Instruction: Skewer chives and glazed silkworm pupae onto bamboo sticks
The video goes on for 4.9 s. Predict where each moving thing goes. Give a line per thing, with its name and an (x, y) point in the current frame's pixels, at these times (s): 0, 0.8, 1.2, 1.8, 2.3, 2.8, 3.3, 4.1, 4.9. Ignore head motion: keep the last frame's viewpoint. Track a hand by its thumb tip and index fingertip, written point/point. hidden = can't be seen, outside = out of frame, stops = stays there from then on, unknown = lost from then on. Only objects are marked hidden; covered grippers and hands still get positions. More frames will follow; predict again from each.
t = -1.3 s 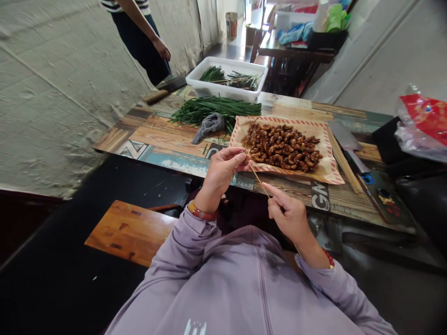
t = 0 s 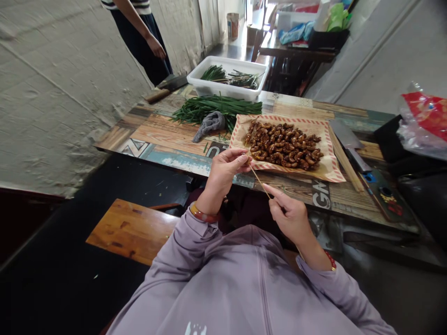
glazed silkworm pupa: (249, 158) (249, 160) (251, 162) (256, 172) (256, 172) (256, 171) (258, 171) (255, 170) (252, 169)
left hand: (252, 156)/(248, 154) (253, 157)/(248, 154) (256, 161)/(251, 157) (256, 168)/(256, 162) (258, 169)/(257, 164) (255, 167)/(257, 160) (257, 167)/(258, 164) (256, 163)/(255, 162) (252, 161)/(251, 166)

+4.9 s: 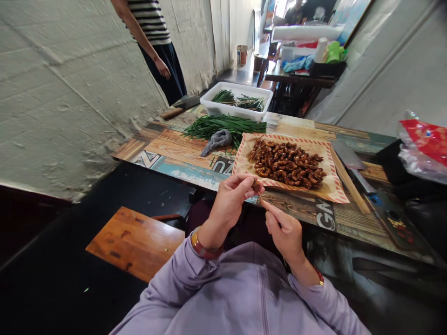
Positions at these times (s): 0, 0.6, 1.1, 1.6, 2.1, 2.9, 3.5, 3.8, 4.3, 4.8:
bamboo skewer: (263, 204) (262, 204) (263, 206) (265, 200) (270, 191) (272, 185) (274, 185) (278, 182) stops
glazed silkworm pupa: (257, 186) (257, 186) (256, 183) (262, 183) (264, 175) (268, 171) (271, 172) (273, 171) (278, 171) (277, 170)
left hand: (258, 179)/(257, 183) (257, 181)/(259, 177) (257, 178)/(256, 176) (263, 179)/(261, 177) (251, 167)/(256, 168) (271, 162)/(266, 161) (278, 163)/(274, 166) (273, 157)/(270, 157) (268, 161)/(269, 160) (272, 162)/(272, 161)
right hand: (269, 214)/(258, 203) (267, 214)/(258, 202) (264, 210)/(256, 204) (266, 202)/(259, 199) (271, 198)/(264, 197) (273, 187)/(266, 189) (275, 188)/(266, 187) (278, 186)/(270, 184) stops

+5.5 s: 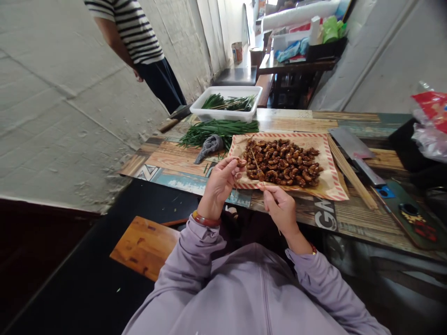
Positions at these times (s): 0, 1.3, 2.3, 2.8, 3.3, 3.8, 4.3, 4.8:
bamboo skewer: (263, 184) (253, 195) stops
glazed silkworm pupa: (261, 175) (248, 186) stops
glazed silkworm pupa: (242, 163) (230, 171) (234, 171) (226, 167) stops
left hand: (239, 162)/(237, 161) (229, 172)/(228, 165) (233, 168)/(232, 165) (225, 161)/(222, 162) (225, 161)/(222, 162) (224, 162)/(221, 162) (225, 164)/(223, 163) (227, 164)/(223, 163)
right hand: (265, 193)/(259, 190) (254, 201)/(250, 200) stops

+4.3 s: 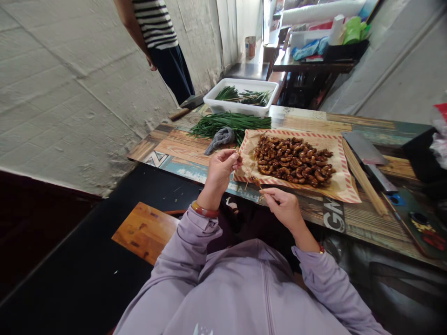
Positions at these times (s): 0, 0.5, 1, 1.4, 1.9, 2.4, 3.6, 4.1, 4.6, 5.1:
glazed silkworm pupa: (239, 159) (240, 161) (244, 161) (246, 163) (248, 164) (249, 163) (252, 163) (252, 164) (254, 165) (258, 165)
left hand: (241, 154)/(237, 154) (243, 154)/(238, 153) (247, 158)/(242, 155) (248, 161)/(242, 157) (250, 161)/(246, 159) (249, 158)/(248, 155) (252, 158)/(250, 158) (250, 159)/(248, 158) (254, 161)/(252, 160) (249, 155)/(252, 157)

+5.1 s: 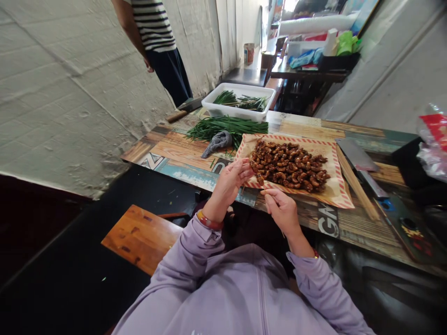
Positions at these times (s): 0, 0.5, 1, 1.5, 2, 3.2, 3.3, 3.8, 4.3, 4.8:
glazed silkworm pupa: (261, 181) (260, 181) (263, 180) (261, 179) (263, 179) (267, 177) (267, 178) (264, 183) (265, 182) (270, 179)
glazed silkworm pupa: (255, 169) (256, 171) (259, 170) (260, 166) (259, 165) (261, 168) (262, 169) (261, 169) (264, 172) (266, 168)
left hand: (246, 160)/(249, 161) (257, 161)/(257, 163) (257, 159)/(259, 164) (262, 159)/(259, 164) (259, 157)/(262, 156) (270, 170)/(265, 166) (271, 172)/(264, 165) (264, 164)/(259, 163) (268, 165)/(266, 164) (254, 156)/(253, 153)
right hand: (266, 196)/(261, 195) (265, 196)/(259, 194) (269, 193)/(262, 192) (268, 194)/(262, 192) (269, 193)/(262, 192) (270, 193)/(265, 194) (270, 192)/(265, 194) (270, 193)/(263, 195) (270, 193)/(263, 194) (275, 192)/(268, 191)

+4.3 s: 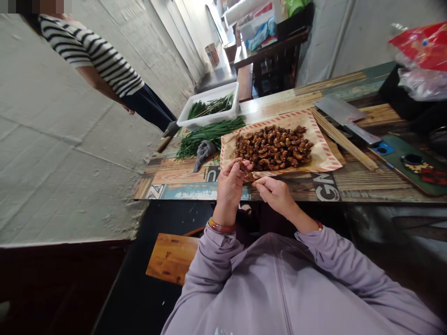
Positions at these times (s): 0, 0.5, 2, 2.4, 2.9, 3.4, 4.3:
bamboo skewer: (256, 181) (257, 179) (263, 174) (263, 175) (263, 181) (266, 182) (267, 181)
glazed silkworm pupa: (249, 177) (253, 172) (259, 170) (258, 170) (258, 175) (260, 173) (262, 174)
glazed silkworm pupa: (243, 168) (245, 163) (253, 161) (251, 162) (252, 168) (256, 165) (256, 165)
left hand: (241, 162)/(241, 161) (224, 159)/(226, 156) (244, 168)/(244, 167) (243, 168)/(244, 167) (246, 169)/(245, 169) (246, 168)/(248, 170) (243, 150)/(244, 149)
right hand: (257, 185)/(252, 188) (260, 182)/(256, 184) (264, 179)/(259, 184) (264, 179)/(259, 185) (264, 182)/(259, 187) (266, 182)/(262, 186) (268, 183)/(265, 186)

